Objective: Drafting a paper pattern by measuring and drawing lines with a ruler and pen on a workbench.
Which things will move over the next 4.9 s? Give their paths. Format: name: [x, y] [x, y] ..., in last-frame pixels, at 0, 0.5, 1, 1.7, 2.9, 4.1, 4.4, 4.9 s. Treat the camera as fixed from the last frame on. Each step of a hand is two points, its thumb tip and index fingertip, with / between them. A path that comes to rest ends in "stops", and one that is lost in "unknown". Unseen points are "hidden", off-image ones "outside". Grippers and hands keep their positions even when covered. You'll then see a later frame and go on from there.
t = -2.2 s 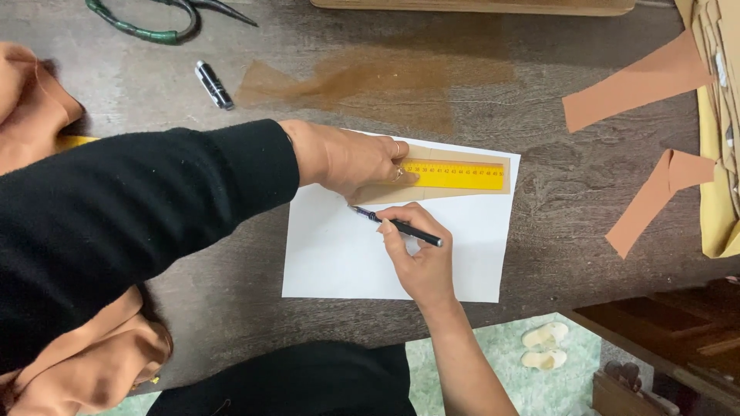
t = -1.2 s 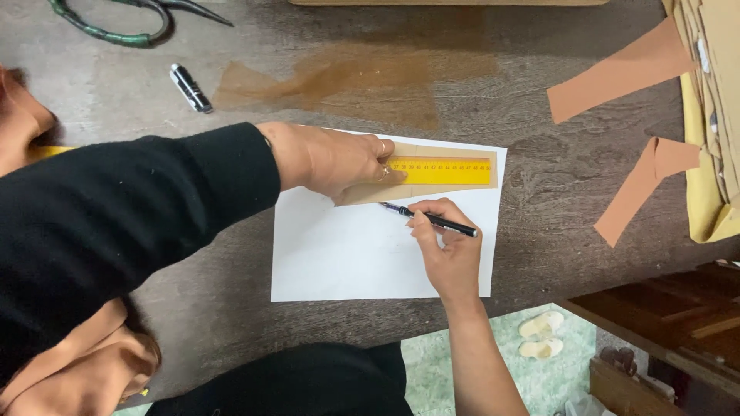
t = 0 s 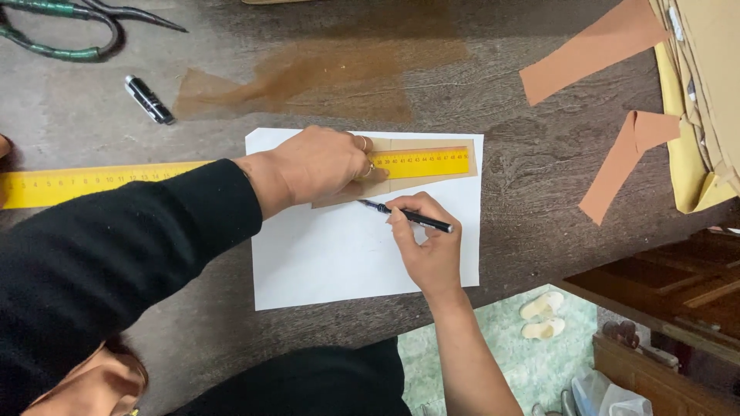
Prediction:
black pen: [407, 215] [442, 207] [448, 207] [439, 209] [461, 205] [494, 199] [494, 199] [522, 194]
yellow ruler: [231, 177] [230, 177] [233, 176] [238, 175] [257, 169] [262, 170] [265, 169] [279, 167]
left hand: [358, 190]/[360, 180] [357, 191]/[355, 184] [392, 183]/[388, 187] [396, 183]/[404, 170] [410, 178]/[410, 172] [438, 176]/[429, 179] [432, 177]/[429, 176] [435, 171]/[428, 177]
right hand: [395, 208]/[388, 209] [429, 201]/[421, 200] [441, 201]/[430, 198] [427, 203]/[421, 201] [451, 197]/[444, 196] [483, 192]/[479, 189] [484, 192]/[480, 190] [516, 187]/[507, 185]

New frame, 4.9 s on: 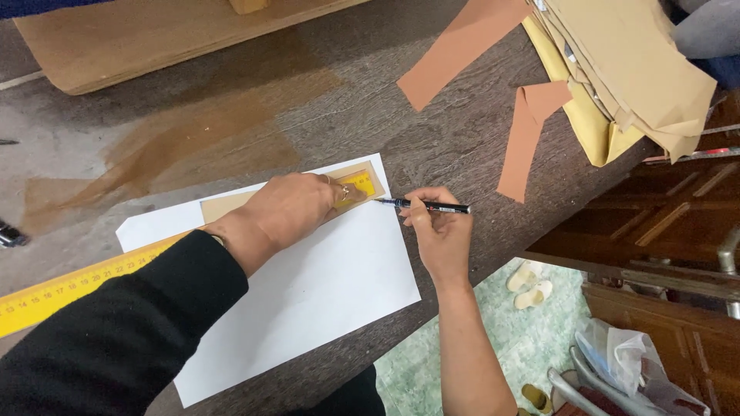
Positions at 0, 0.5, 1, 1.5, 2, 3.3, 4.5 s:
black pen: [423, 205] [433, 201] [436, 200] [436, 200] [418, 191] [355, 211] [195, 194]
yellow ruler: [150, 257] [151, 255] [151, 256] [152, 256] [147, 260] [107, 282] [114, 278]
left hand: [331, 207]/[327, 214] [334, 205]/[331, 209] [355, 200]/[328, 203] [347, 212]/[329, 208] [320, 218]/[332, 210] [295, 277]/[271, 245] [317, 259]/[289, 236]
right hand: [414, 199]/[407, 199] [423, 194]/[416, 195] [430, 193]/[422, 193] [429, 192]/[419, 193] [411, 193]/[398, 174] [343, 222]/[333, 211] [242, 250]/[216, 229]

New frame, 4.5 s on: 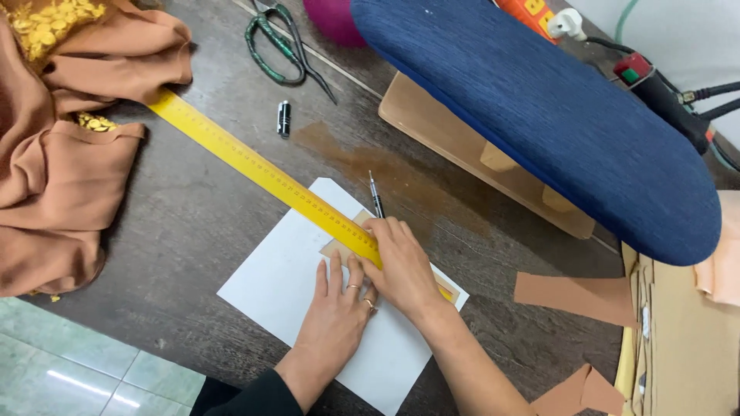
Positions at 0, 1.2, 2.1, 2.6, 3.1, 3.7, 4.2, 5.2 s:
black pen: [378, 208] [510, 297] [418, 240] [370, 223] [353, 227] [374, 211] [416, 213] [510, 311]
yellow ruler: [298, 198] [426, 275] [466, 325] [463, 318] [457, 321] [456, 318] [459, 321] [471, 322]
left hand: [373, 310]/[374, 278] [365, 312]/[382, 273] [365, 312]/[383, 274] [369, 307]/[381, 274] [354, 309]/[375, 278] [350, 313]/[376, 282] [350, 321]/[377, 287] [355, 274]/[351, 241]
right hand: [359, 257]/[363, 233] [499, 356]/[500, 320] [413, 260]/[398, 256] [368, 223]/[354, 217] [343, 228]/[338, 227] [363, 210]/[357, 211] [411, 216]/[400, 206] [496, 360]/[496, 324]

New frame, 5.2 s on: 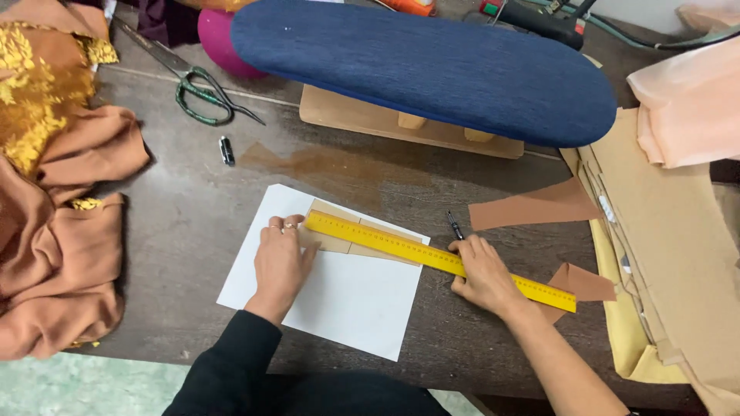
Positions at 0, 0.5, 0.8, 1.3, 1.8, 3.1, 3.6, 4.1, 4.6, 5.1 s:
black pen: [459, 236] [510, 221] [522, 231] [507, 244] [478, 239] outside [423, 238] [257, 182] [415, 210] [543, 233]
yellow ruler: [439, 260] [485, 249] [497, 255] [485, 252] [483, 245] [483, 245] [483, 245] [483, 245] [483, 245] [470, 239]
brown cardboard pattern template: [358, 235] [353, 232] [238, 138] [326, 89] [374, 73] [667, 270] hidden hidden hidden hidden
white paper sheet: [330, 270] [330, 270] [330, 270] [330, 270] [330, 270] [330, 270] [339, 272] [314, 280] [328, 202] [312, 224]
left hand: [310, 246]/[300, 222] [298, 236]/[295, 229] [190, 180]/[184, 177] [262, 107]/[250, 105] [317, 75]/[321, 75] [352, 258]/[342, 245] [268, 296]/[232, 290] [217, 245]/[209, 229] [216, 276]/[210, 251] [293, 295]/[286, 271]
right hand: [462, 281]/[451, 251] [490, 269]/[496, 241] [491, 269]/[504, 245] [481, 261]/[490, 246] [463, 239]/[452, 232] [729, 251]/[731, 246] [405, 242]/[398, 226] [277, 221]/[267, 210] [393, 247]/[400, 249] [488, 260]/[508, 247]

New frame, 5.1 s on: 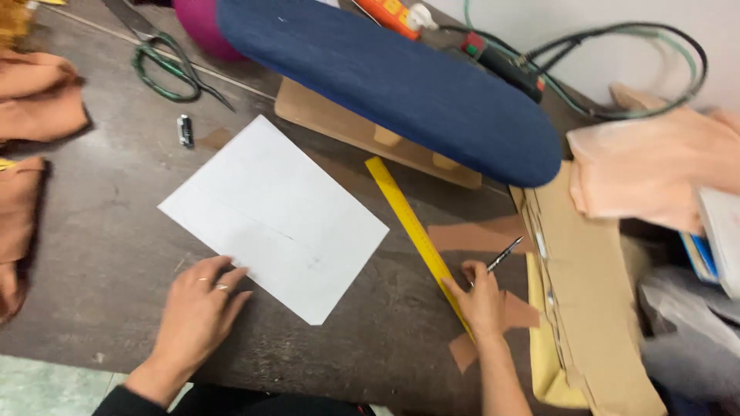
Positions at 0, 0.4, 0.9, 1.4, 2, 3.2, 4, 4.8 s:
black pen: [497, 260] [476, 253] [473, 250] [198, 261] [232, 183] [216, 192] [217, 193] [229, 193]
yellow ruler: [430, 257] [430, 257] [418, 250] outside [22, 382] [57, 353] [62, 351] [74, 357]
left hand: [248, 293]/[243, 267] [275, 299]/[274, 279] [171, 317]/[183, 304] outside [91, 295]/[84, 264] [117, 287]/[114, 262] [117, 289]/[116, 263] [129, 297]/[126, 270]
right hand: [445, 279]/[464, 268] [440, 284]/[451, 274] [447, 287]/[450, 292] [173, 331]/[164, 301] [253, 177]/[231, 170] [196, 196]/[198, 194] [198, 198]/[197, 195] [209, 197]/[210, 197]

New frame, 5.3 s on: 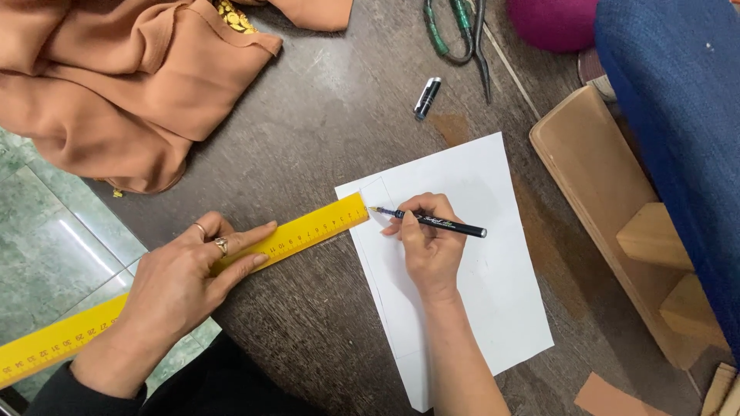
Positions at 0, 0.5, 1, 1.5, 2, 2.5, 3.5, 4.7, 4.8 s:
black pen: [430, 221] [430, 222] [431, 223] [431, 226] [430, 227] [429, 225] [437, 244] [437, 251] [440, 259]
yellow ruler: [176, 289] [177, 288] [177, 290] [180, 292] [179, 294] [179, 291] [185, 306] [180, 312] [181, 312]
left hand: [258, 262]/[270, 228] [259, 263]/[271, 228] [259, 265]/[271, 229] [261, 268]/[273, 232] [261, 269]/[271, 232] [258, 267]/[271, 230] [267, 280]/[278, 245] [263, 282]/[274, 246] [263, 284]/[275, 246]
right hand: [408, 213]/[406, 211] [408, 215]/[406, 213] [408, 215]/[407, 213] [408, 219]/[405, 216] [408, 219]/[405, 216] [407, 217]/[404, 215] [415, 237]/[411, 231] [411, 242]/[408, 240] [414, 250]/[412, 249]

